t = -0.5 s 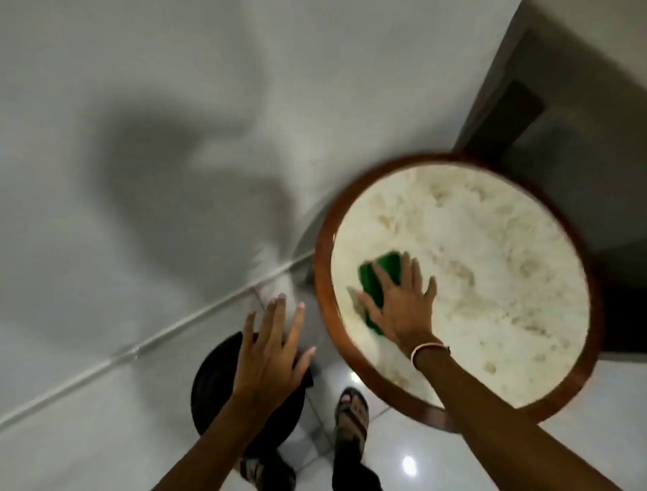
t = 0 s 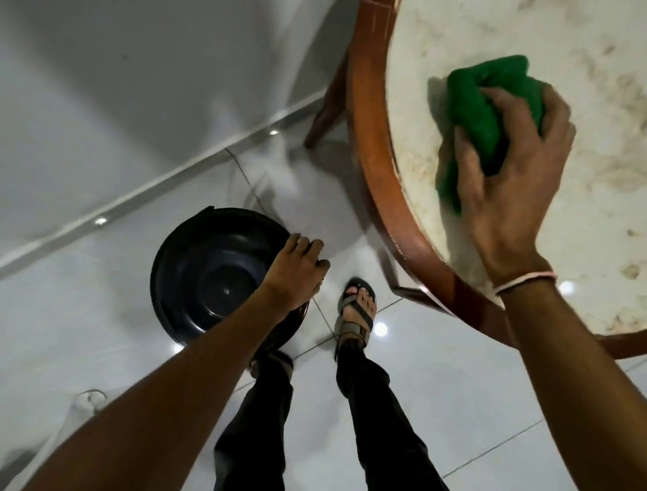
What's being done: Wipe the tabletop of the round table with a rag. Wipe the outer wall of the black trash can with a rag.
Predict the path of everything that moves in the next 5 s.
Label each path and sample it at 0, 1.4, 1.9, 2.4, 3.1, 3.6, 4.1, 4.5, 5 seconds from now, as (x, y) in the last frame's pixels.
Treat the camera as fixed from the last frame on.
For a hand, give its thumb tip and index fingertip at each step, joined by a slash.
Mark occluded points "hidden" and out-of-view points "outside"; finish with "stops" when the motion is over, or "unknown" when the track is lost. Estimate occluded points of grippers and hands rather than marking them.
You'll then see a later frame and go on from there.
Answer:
green rag: (488, 119) (235, 220) (246, 247) (244, 258) (179, 318) (185, 320) (222, 307) (240, 292) (291, 241)
black trash can: (228, 283) (133, 261) (144, 275) (154, 288) (176, 322) (186, 326) (179, 326) (190, 328) (212, 316)
left hand: (317, 274)/(318, 254) (103, 249)/(97, 219) unknown
right hand: (465, 133)/(488, 98) (232, 213)/(240, 209) (248, 241)/(255, 239) (245, 253)/(250, 251) (185, 337)/(174, 317) (184, 336)/(169, 313) (218, 318)/(206, 293) (233, 291)/(227, 269) (289, 237)/(288, 236)

